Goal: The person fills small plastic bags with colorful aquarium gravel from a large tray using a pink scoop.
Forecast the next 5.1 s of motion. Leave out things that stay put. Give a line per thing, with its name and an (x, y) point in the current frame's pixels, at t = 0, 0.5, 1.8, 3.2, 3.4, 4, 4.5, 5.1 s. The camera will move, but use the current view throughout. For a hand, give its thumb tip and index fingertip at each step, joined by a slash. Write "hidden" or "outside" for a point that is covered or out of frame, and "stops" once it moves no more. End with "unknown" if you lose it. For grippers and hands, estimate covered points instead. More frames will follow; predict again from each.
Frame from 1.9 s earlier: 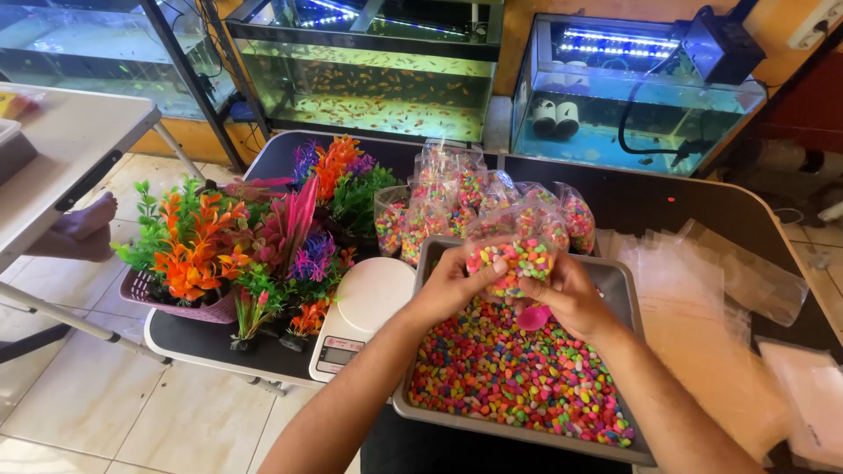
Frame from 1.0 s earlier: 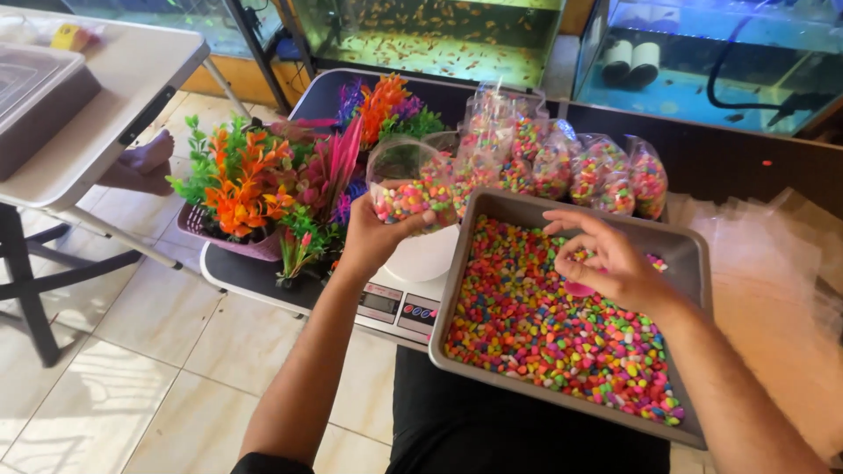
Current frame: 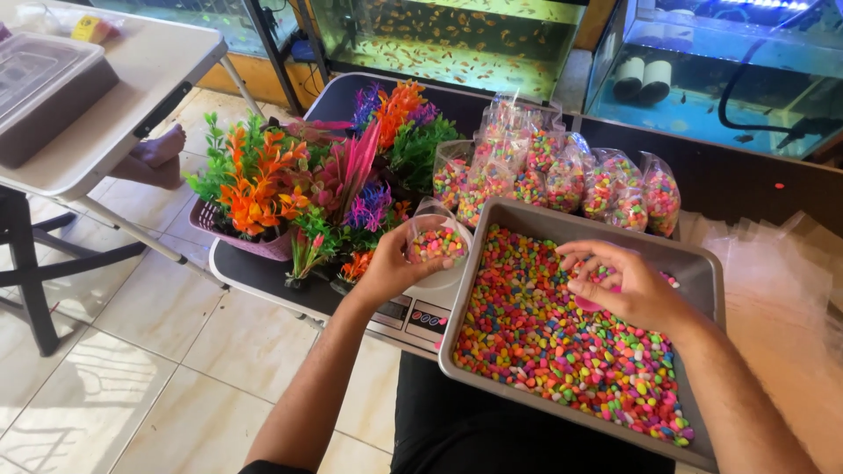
clear plastic bag filled with colorful gravel: (436, 241) (431, 236) (427, 228) (437, 234) (436, 233) (435, 233) (435, 232) (433, 223)
pink plastic scoop: (591, 300) (591, 300) (591, 300) (591, 300) (591, 300) (591, 300) (591, 300) (572, 278)
left hand: (453, 266)/(444, 227) (445, 264)/(408, 188) (437, 250)/(416, 195) (442, 232)/(439, 210) (442, 234)/(440, 211) (439, 239)/(426, 192) (443, 265)/(424, 191) (456, 264)/(442, 220)
right hand: (566, 289)/(558, 253) (576, 283)/(562, 257) (574, 286)/(564, 273) (580, 286)/(569, 275) (578, 286)/(568, 276) (579, 286)/(570, 277) (619, 267)/(604, 257) (594, 295)/(596, 284)

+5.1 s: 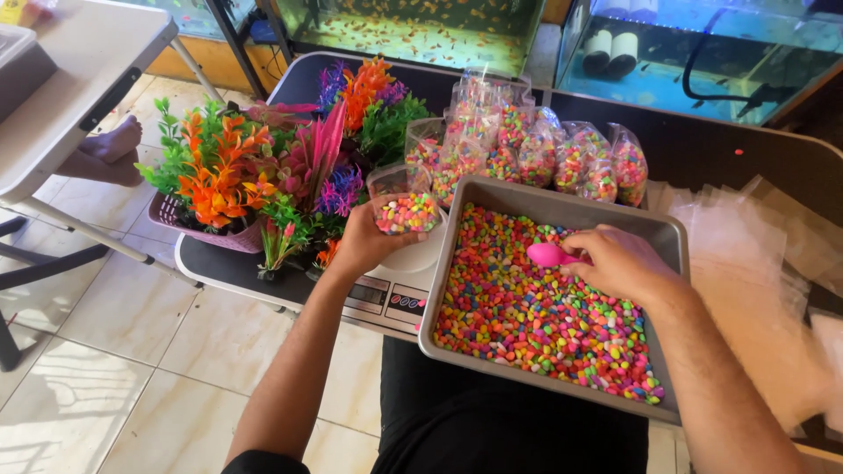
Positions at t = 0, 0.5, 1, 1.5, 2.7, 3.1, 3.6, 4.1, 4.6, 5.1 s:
clear plastic bag filled with colorful gravel: (404, 207) (488, 177) (530, 191) (538, 206) (407, 187) (404, 207) (407, 216) (407, 214) (400, 215) (400, 215)
pink plastic scoop: (545, 254) (522, 236) (511, 304) (593, 219) (555, 197) (543, 211) (541, 215) (529, 252) stops
left hand: (430, 247)/(414, 203) (516, 219)/(494, 167) (548, 226)/(534, 191) (552, 241)/(548, 205) (423, 221)/(404, 181) (421, 231)/(406, 182) (426, 239)/(405, 182) (421, 226)/(398, 172) (423, 237)/(368, 153) (421, 241)/(371, 156)
right hand: (567, 269)/(569, 259) (544, 252)/(541, 239) (526, 301)/(516, 305) (620, 224)/(617, 247) (579, 204)/(572, 218) (566, 216)/(560, 226) (567, 220)/(560, 232) (553, 248)/(557, 269) stops

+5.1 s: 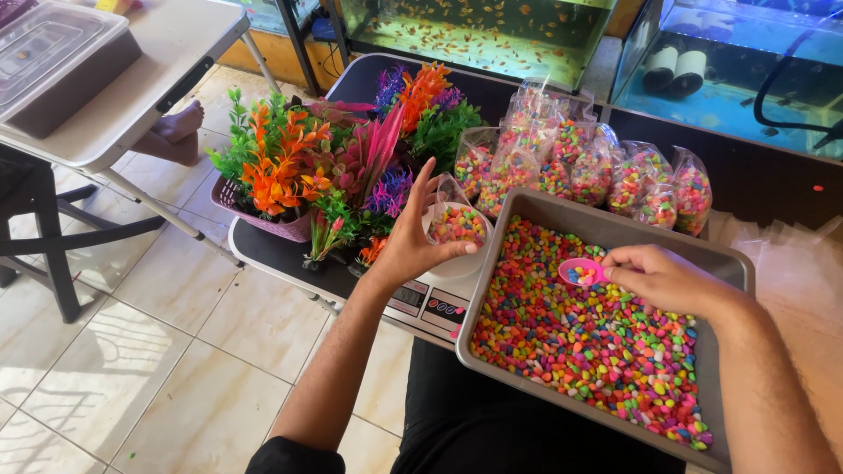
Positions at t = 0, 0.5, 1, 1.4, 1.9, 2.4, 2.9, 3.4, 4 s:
clear plastic bag filled with colorful gravel: (457, 221) (457, 221) (457, 221) (457, 221) (457, 221) (457, 221) (457, 221) (457, 221) (447, 204)
pink plastic scoop: (581, 273) (534, 213) (459, 189) (454, 190) (455, 188) (456, 185) (539, 202) (600, 285) (606, 307)
left hand: (472, 250)/(431, 161) (470, 259)/(431, 166) (473, 262)/(427, 161) (472, 262)/(427, 165) (470, 261)/(428, 164) (470, 263)/(427, 165) (457, 255)/(422, 167) (461, 255)/(428, 165) (473, 236)/(444, 192)
right hand: (605, 272)/(602, 289) (562, 224)/(541, 234) (479, 200)/(475, 209) (475, 201)/(491, 218) (477, 199)/(494, 217) (474, 201)/(487, 219) (569, 215)/(556, 218) (628, 288)/(617, 299) (625, 277)/(617, 270)

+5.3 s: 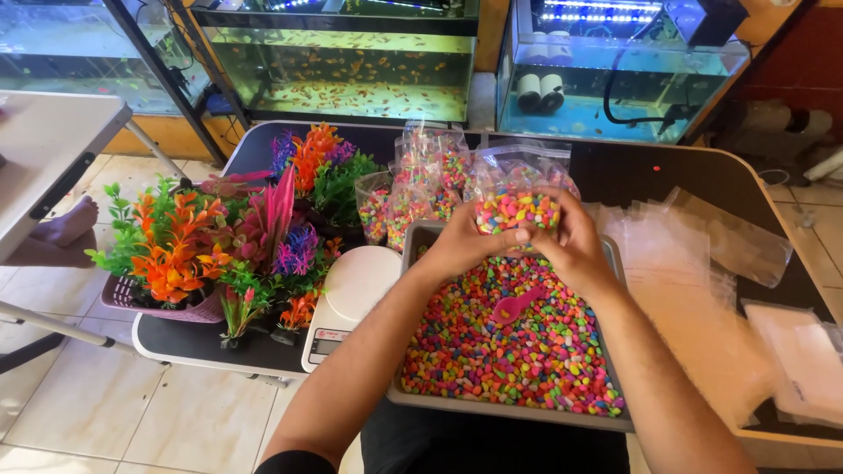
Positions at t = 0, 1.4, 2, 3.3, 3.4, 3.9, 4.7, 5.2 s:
clear plastic bag filled with colorful gravel: (516, 205) (510, 209) (513, 224) (510, 228) (512, 233) (522, 226) (607, 174) (587, 193)
left hand: (531, 234)/(524, 207) (514, 204)/(501, 198) (489, 182)/(512, 184) (508, 218)/(502, 187) (508, 221)/(502, 182) (462, 184)/(463, 166) (451, 178)/(461, 170) (452, 180)/(465, 174)
right hand: (519, 231)/(531, 193) (528, 198)/(532, 203) (540, 198)/(536, 190) (516, 239)/(522, 194) (515, 248)/(515, 202) (530, 230)/(514, 219) (595, 179)/(615, 175) (579, 200)/(613, 180)

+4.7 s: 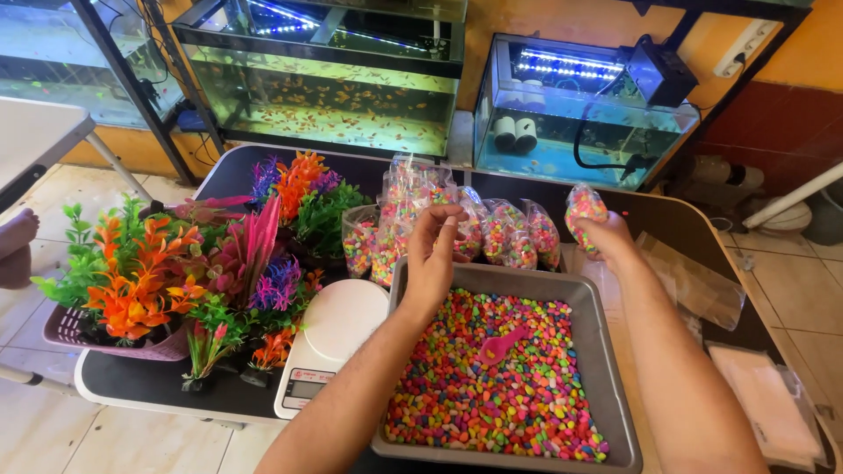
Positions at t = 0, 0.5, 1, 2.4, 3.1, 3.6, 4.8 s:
clear plastic bag filled with colorful gravel: (586, 217) (568, 234) stops
pink plastic scoop: (495, 349) (495, 349) (495, 349) (495, 349) (495, 349) (495, 349) (467, 331)
empty clear plastic bag: hidden hidden hidden (612, 284) (508, 273) (511, 258) (486, 226)
left hand: (451, 217)/(460, 210) (451, 219)/(464, 213) (494, 250)/(500, 252) (535, 294)/(542, 267) (487, 235)/(526, 261) (506, 249)/(505, 249) (473, 223)/(470, 226)
right hand: (575, 221)/(593, 218) (561, 240)/(591, 223) (526, 351)/(508, 332) (624, 280)/(619, 264) (532, 253)/(540, 249) (552, 244)/(540, 264) (492, 336)/(491, 338)

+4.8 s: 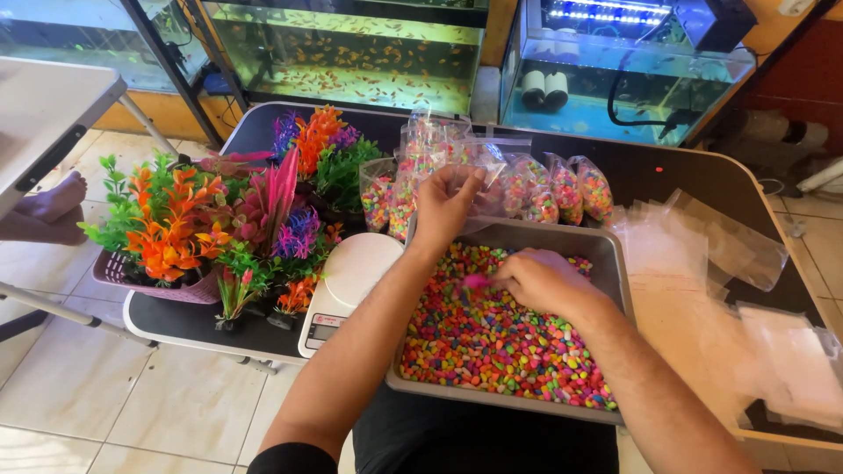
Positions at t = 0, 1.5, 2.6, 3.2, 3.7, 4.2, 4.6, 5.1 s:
pink plastic scoop: (477, 283) (488, 275) (521, 316) (532, 341) (486, 336) (542, 271) (578, 235) (565, 257)
empty clear plastic bag: (498, 176) (483, 165) (491, 172) (498, 184) (510, 194) (530, 240) (535, 257) (537, 268)
left hand: (485, 172)/(482, 177) (475, 165)/(474, 172) (487, 172)/(486, 175) (493, 179)/(495, 182) (498, 184)/(500, 187) (529, 237)/(535, 236) (537, 247)/(540, 254) (537, 236)/(528, 267)
right hand: (502, 287)/(501, 290) (492, 256)/(517, 273) (542, 319)/(533, 317) (556, 349)/(552, 357) (491, 326)/(482, 336) (567, 267)/(560, 285) (614, 227)/(597, 240) (590, 244)/(580, 255)

